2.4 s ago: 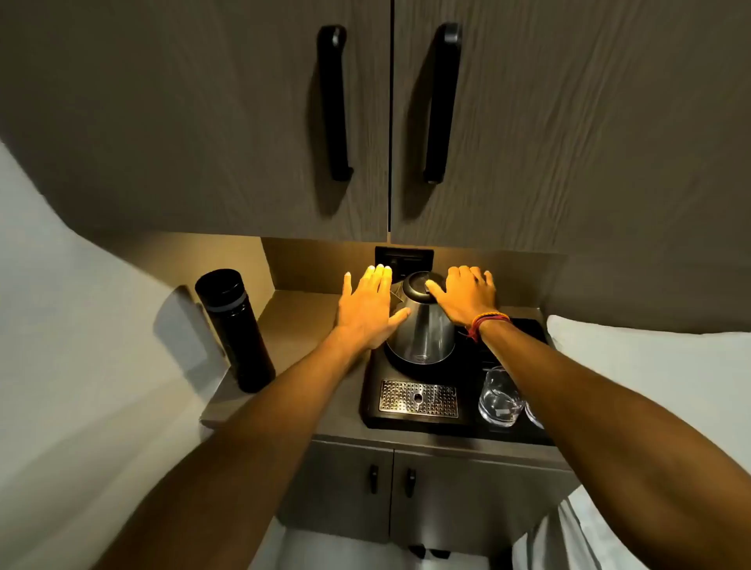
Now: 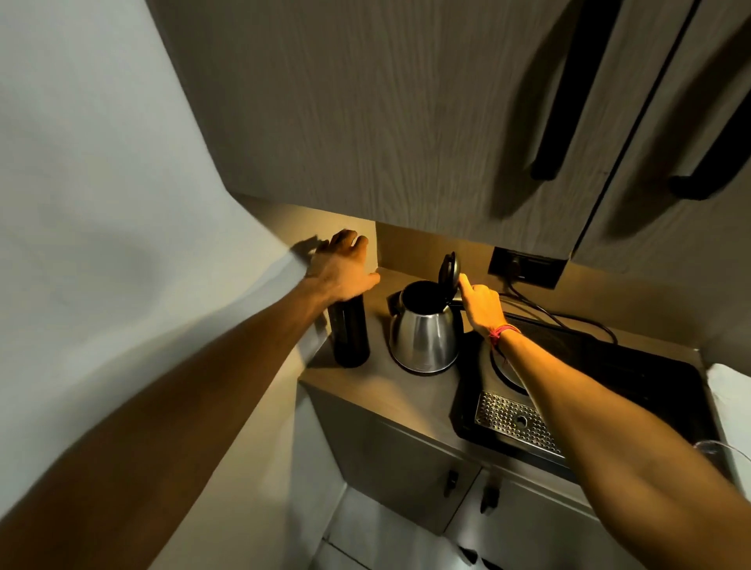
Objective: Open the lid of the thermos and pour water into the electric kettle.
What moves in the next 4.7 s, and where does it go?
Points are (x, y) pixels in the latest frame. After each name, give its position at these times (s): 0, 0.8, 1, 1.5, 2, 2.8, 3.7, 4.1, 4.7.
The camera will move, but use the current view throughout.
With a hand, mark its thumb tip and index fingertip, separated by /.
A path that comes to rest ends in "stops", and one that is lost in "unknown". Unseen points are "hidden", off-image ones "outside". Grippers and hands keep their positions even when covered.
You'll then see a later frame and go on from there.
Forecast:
black thermos bottle: (347, 317) (347, 317) (347, 317) (347, 317) (347, 317) (347, 321) (355, 317) (361, 306) (361, 298)
round black thermos lid: (345, 244) (343, 259) (341, 252) (401, 377) (400, 387) stops
left hand: (376, 274)/(363, 240) (356, 284)/(352, 242) (359, 267)/(335, 236) (412, 400)/(401, 358) (376, 346)/(339, 345) (368, 299)/(346, 276) (414, 301)/(384, 280) (417, 302)/(388, 275) (414, 304)/(388, 275)
right hand: (457, 277)/(468, 306) (464, 293)/(470, 265) (462, 284)/(473, 265) (466, 302)/(467, 273) (464, 289)/(469, 271) (465, 290)/(467, 273) (460, 303)/(460, 277) (462, 292)/(464, 279) (460, 291)/(464, 277)

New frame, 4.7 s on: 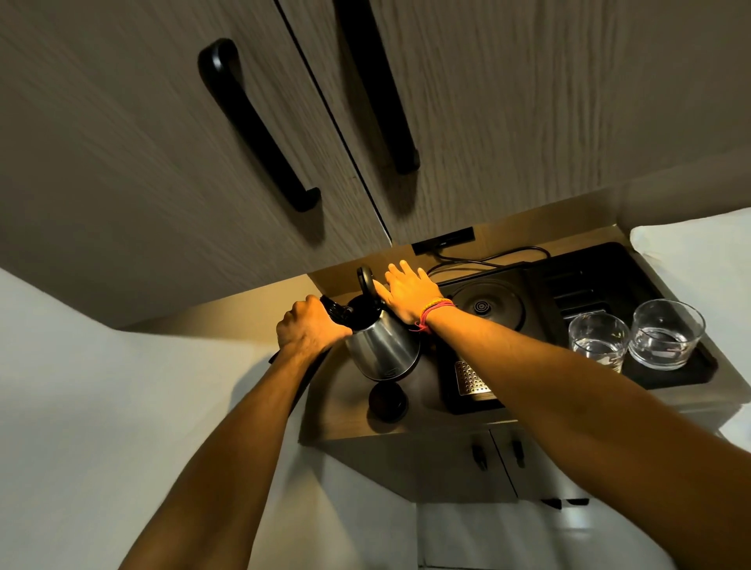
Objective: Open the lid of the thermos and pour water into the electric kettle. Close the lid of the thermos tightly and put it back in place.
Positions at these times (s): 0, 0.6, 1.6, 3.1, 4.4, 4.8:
black thermos bottle: (305, 346) (298, 345) (294, 347) (301, 367) stops
round black thermos lid: (387, 401) (387, 401) (387, 401) (387, 401) (378, 378) (294, 311)
left hand: (351, 325)/(317, 312) (347, 330)/(312, 312) (348, 334)/(315, 318) (312, 338)/(277, 332) (389, 389)/(363, 356) (311, 324)/(273, 300)
right hand: (384, 292)/(384, 277) (392, 300)/(377, 275) (394, 302)/(375, 275) (354, 309)/(365, 287) (354, 323)/(356, 294) (350, 324)/(356, 294)

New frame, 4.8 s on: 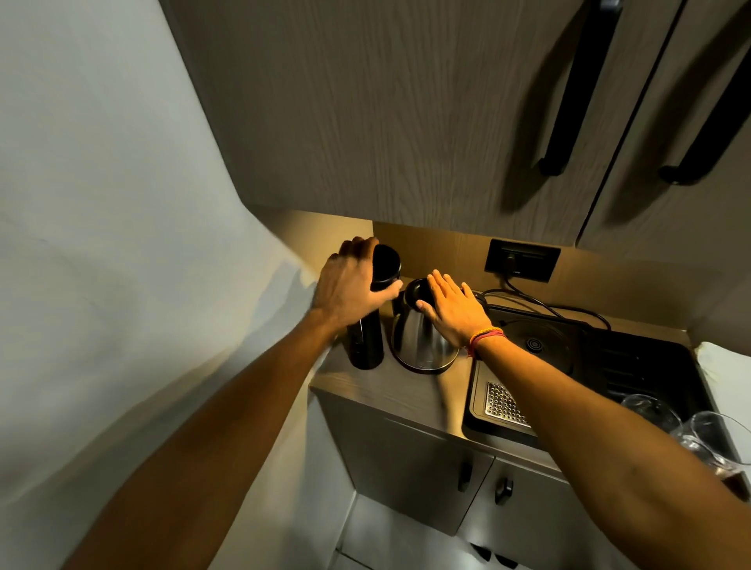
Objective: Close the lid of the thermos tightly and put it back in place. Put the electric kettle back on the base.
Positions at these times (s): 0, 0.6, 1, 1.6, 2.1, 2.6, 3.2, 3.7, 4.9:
stainless steel electric kettle: (422, 333) (422, 333) (422, 333) (422, 333) (422, 333) (431, 330) (474, 312) (546, 325) (568, 333)
round black thermos lid: (380, 264) (359, 264) (356, 263) (354, 268) stops
left hand: (396, 284)/(369, 246) (366, 285)/(366, 252) (366, 283)/(367, 251) (423, 297)/(423, 256) (424, 339)/(414, 280) (445, 335)/(415, 282) (497, 315)/(463, 270) (575, 328)/(536, 280) (568, 347)/(547, 277)
right hand: (420, 301)/(432, 278) (422, 300)/(431, 277) (423, 300)/(431, 277) (425, 304)/(436, 276) (427, 307)/(438, 280) (475, 313)/(468, 303) (525, 291)/(518, 279) (602, 308)/(597, 294) (621, 336)/(637, 291)

